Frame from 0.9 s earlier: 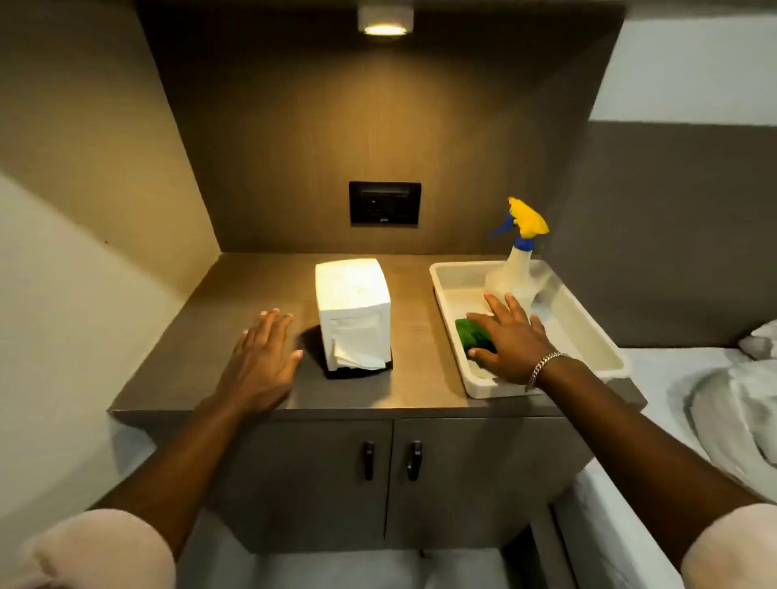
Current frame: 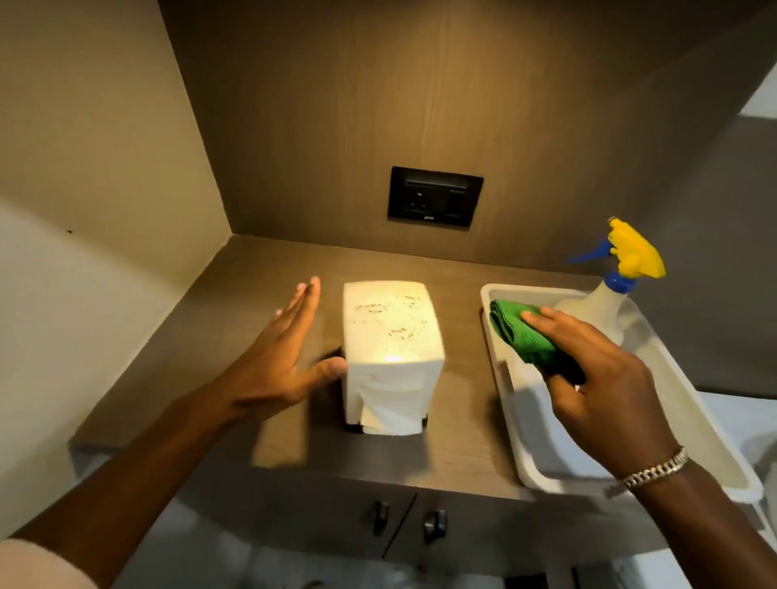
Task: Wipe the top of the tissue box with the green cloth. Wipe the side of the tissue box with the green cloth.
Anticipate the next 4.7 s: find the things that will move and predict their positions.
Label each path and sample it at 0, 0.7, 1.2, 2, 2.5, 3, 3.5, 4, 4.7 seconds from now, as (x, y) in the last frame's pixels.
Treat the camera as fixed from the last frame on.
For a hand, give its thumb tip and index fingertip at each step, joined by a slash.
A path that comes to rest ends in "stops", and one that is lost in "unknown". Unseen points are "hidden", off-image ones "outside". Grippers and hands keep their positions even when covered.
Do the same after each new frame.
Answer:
green cloth: (529, 336) (400, 329) (409, 328) (509, 384) (457, 391) (418, 377) (394, 401) (374, 423) (457, 500)
white tissue box: (391, 352) (385, 351) (386, 349) (401, 354) (365, 364) (366, 361) (371, 357) (364, 355) (377, 359)
left hand: (346, 361)/(316, 276) (366, 380)/(358, 274) (365, 378)/(361, 276) (401, 376)/(418, 273) (321, 380)/(422, 301) (390, 310)/(406, 269) (384, 309)/(401, 270) (385, 310)/(399, 271) (409, 367)/(397, 280)
right hand: (550, 375)/(528, 313) (427, 367)/(375, 323) (439, 364)/(388, 327) (522, 415)/(507, 354) (453, 406)/(481, 368) (406, 409)/(429, 350) (401, 451)/(397, 373) (368, 460)/(391, 385) (453, 511)/(470, 460)

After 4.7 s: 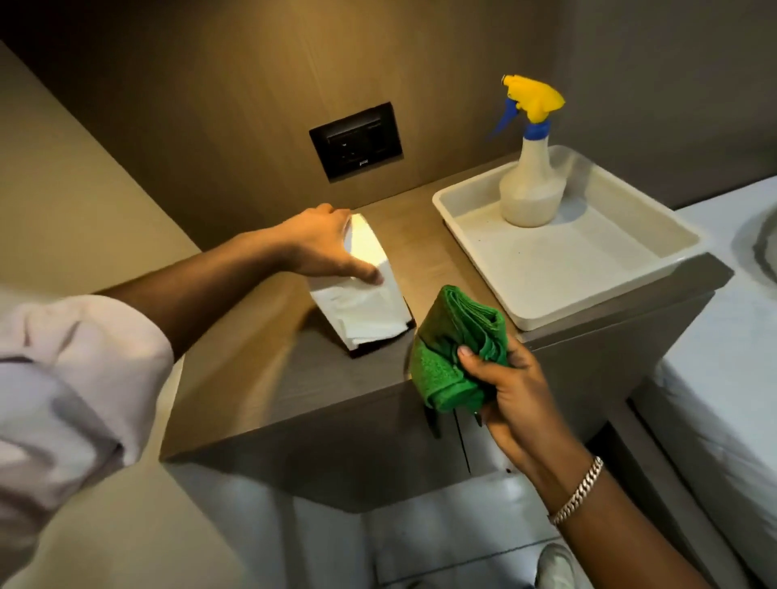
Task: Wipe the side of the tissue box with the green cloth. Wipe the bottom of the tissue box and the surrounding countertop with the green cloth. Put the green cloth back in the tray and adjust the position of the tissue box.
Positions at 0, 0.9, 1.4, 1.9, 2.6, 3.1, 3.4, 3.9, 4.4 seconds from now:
green cloth: (458, 350) (403, 310) (346, 353) (327, 354) (381, 359) (517, 269) (520, 265) (530, 260) (550, 248)
white tissue box: (361, 287) (329, 306) (326, 310) (323, 311) (315, 314) (323, 307) (317, 291) (324, 292) (359, 281)
left hand: (383, 275)/(349, 219) (331, 262)/(319, 230) (327, 267)/(345, 226) (327, 264)/(345, 225) (326, 261)/(339, 223) (343, 276)/(324, 235) (389, 298)/(337, 255) (370, 301)/(317, 305) (286, 281)/(301, 260)
right hand: (456, 357)/(458, 319) (398, 324)/(398, 276) (342, 376)/(347, 322) (330, 387)/(330, 331) (381, 388)/(346, 331) (536, 281)/(494, 246) (532, 306)/(494, 253) (297, 174)/(303, 246) (388, 239)/(367, 264)

